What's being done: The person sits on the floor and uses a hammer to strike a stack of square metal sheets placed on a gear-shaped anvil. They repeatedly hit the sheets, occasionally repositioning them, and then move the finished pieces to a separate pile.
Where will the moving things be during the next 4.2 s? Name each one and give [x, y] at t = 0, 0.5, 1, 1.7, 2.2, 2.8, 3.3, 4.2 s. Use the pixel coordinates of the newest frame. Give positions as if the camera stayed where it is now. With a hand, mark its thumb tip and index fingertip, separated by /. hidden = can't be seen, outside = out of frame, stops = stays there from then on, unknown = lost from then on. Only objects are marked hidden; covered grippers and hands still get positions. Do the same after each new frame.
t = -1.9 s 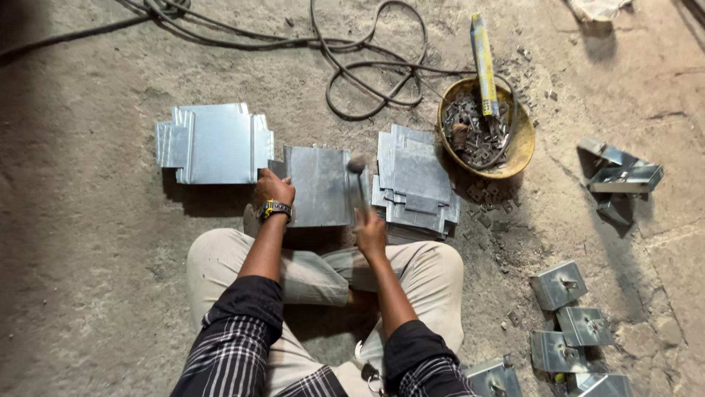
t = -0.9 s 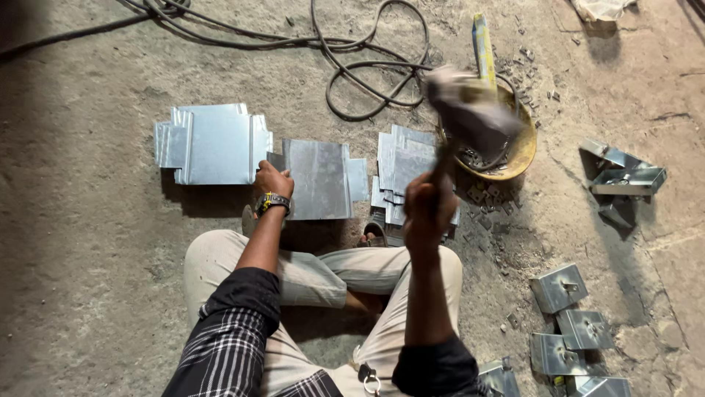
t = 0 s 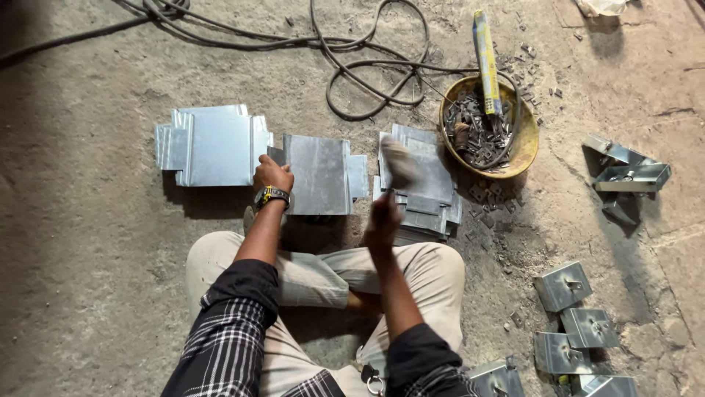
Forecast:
hammer with wooden handle: [397, 176] [504, 179] [427, 159] [448, 140] [370, 176] [365, 183] [415, 185] [376, 179]
right hand: [379, 196]/[377, 202] [440, 211]/[431, 203] [408, 205]/[402, 207] [422, 194]/[410, 204] [378, 207]/[370, 220] [365, 209]/[363, 222] [394, 208]/[385, 214] [376, 206]/[370, 219]

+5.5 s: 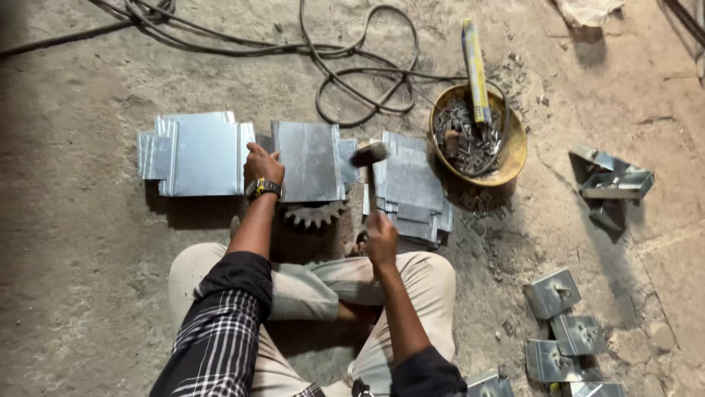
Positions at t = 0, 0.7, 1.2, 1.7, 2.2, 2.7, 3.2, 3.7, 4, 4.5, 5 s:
hammer with wooden handle: [370, 176] [361, 180] [362, 196] [474, 201] [469, 166] [389, 168] [357, 195] [360, 189] [360, 190] [350, 193] [352, 190]
right hand: [367, 211]/[368, 224] [363, 219]/[359, 229] [359, 226]/[361, 218] [416, 211]/[411, 212] [426, 218]/[412, 222] [380, 217]/[376, 224] [363, 228]/[360, 238] [364, 220]/[358, 235] stops

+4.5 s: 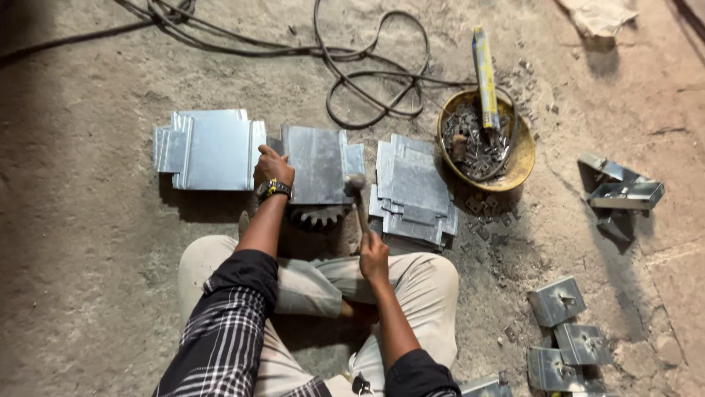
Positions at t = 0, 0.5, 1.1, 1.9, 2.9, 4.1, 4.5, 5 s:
hammer with wooden handle: [359, 202] [362, 198] [363, 200] [366, 194] [356, 202] [364, 195] [368, 194] [375, 188]
notched square metal sheet: [315, 165] [319, 183] [319, 226] [317, 223] [314, 218] [299, 201] [296, 192] [299, 179]
left hand: [287, 159]/[269, 155] [287, 172]/[265, 164] [285, 216]/[266, 211] [284, 214]/[266, 211] [279, 210]/[260, 207] [260, 190]/[248, 182] [260, 183]/[249, 180] [262, 172]/[251, 169]
right hand: [368, 229]/[363, 238] [371, 231]/[366, 241] [368, 225]/[361, 233] [366, 229]/[363, 237] [361, 235]/[358, 244] [370, 231]/[363, 237] [378, 233]/[368, 236] [384, 233]/[373, 237]

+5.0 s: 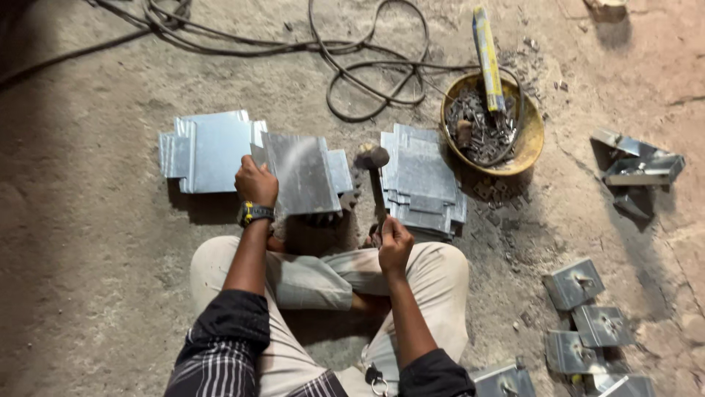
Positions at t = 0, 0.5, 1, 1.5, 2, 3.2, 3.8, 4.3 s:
hammer with wooden handle: [376, 179] [377, 180] [367, 185] [365, 183] [370, 176] [368, 188] [363, 195] [359, 180]
notched square metal sheet: [301, 174] [297, 172] [300, 172] [301, 174] [302, 177] [302, 189] stops
left hand: [264, 169]/[253, 166] [262, 163]/[251, 161] [264, 165]/[253, 162] [264, 169]/[251, 164] [264, 169]/[253, 165] [263, 176]/[252, 170] [266, 183]/[255, 178] [268, 184]/[257, 177]
right hand: [387, 223]/[376, 228] [386, 219]/[376, 221] [379, 218]/[371, 224] [383, 220]/[374, 223] [383, 219]/[375, 222] [380, 221]/[374, 216] [377, 223]/[373, 220] [372, 211]/[369, 208]

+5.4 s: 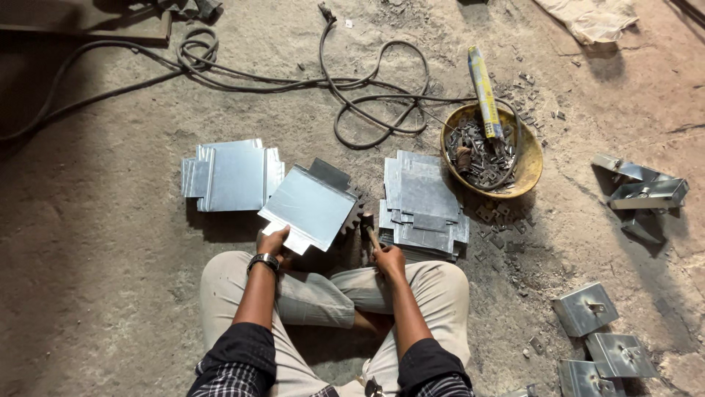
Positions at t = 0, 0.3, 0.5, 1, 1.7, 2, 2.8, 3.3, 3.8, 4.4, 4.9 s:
hammer with wooden handle: [371, 232] [372, 230] [377, 234] [373, 231] [350, 208] [353, 207] [350, 189] [371, 172] [405, 165] [372, 190] [370, 190]
notched square metal sheet: [310, 206] [326, 175] [331, 208] [322, 207] [321, 221] [322, 220] [319, 219] [320, 215] [318, 208] stops
left hand: [287, 222]/[282, 227] [296, 219]/[305, 198] [294, 235]/[321, 213] [307, 221]/[272, 205] [299, 229]/[274, 205] [328, 240]/[321, 192] [318, 240]/[319, 192] [323, 238]/[316, 191] [322, 233]/[314, 185] [329, 228]/[315, 184] [323, 226]/[316, 182]
right hand: [374, 249]/[378, 254] [374, 247]/[377, 256] [380, 244]/[377, 252] [377, 247]/[373, 250] [356, 241]/[359, 236] [354, 239]/[357, 230] [364, 213]/[363, 204] [370, 210]/[375, 193] [390, 217]/[402, 198] [371, 223]/[373, 208] [371, 223]/[373, 209]

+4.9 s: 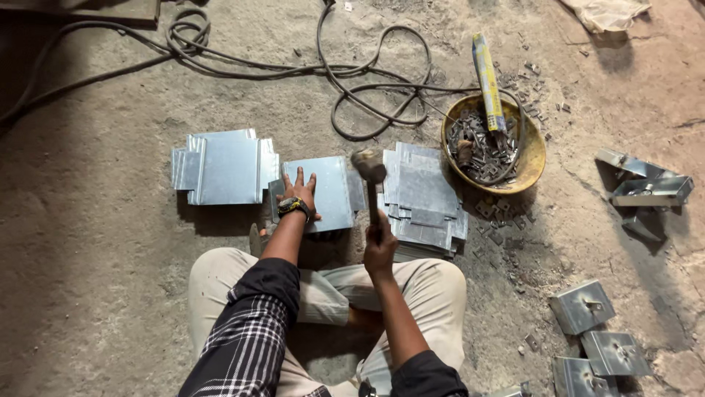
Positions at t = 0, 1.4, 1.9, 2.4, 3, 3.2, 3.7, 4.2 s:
hammer with wooden handle: [371, 185] [379, 204] [384, 210] [368, 215] [373, 214] [375, 218] [365, 230] [379, 186]
left hand: [321, 219]/[314, 172] [324, 212]/[320, 170] [323, 210]/[321, 170] [322, 209]/[320, 169] [316, 203]/[320, 166] [317, 201]/[321, 167] [314, 203]/[321, 170] [325, 220]/[326, 182]
right hand: [371, 220]/[374, 205] [373, 236]/[374, 239] [372, 240]/[371, 241] [375, 249]/[374, 247] [381, 254]/[384, 235] [380, 261]/[382, 240] [375, 261]/[381, 256] [384, 234]/[377, 233]

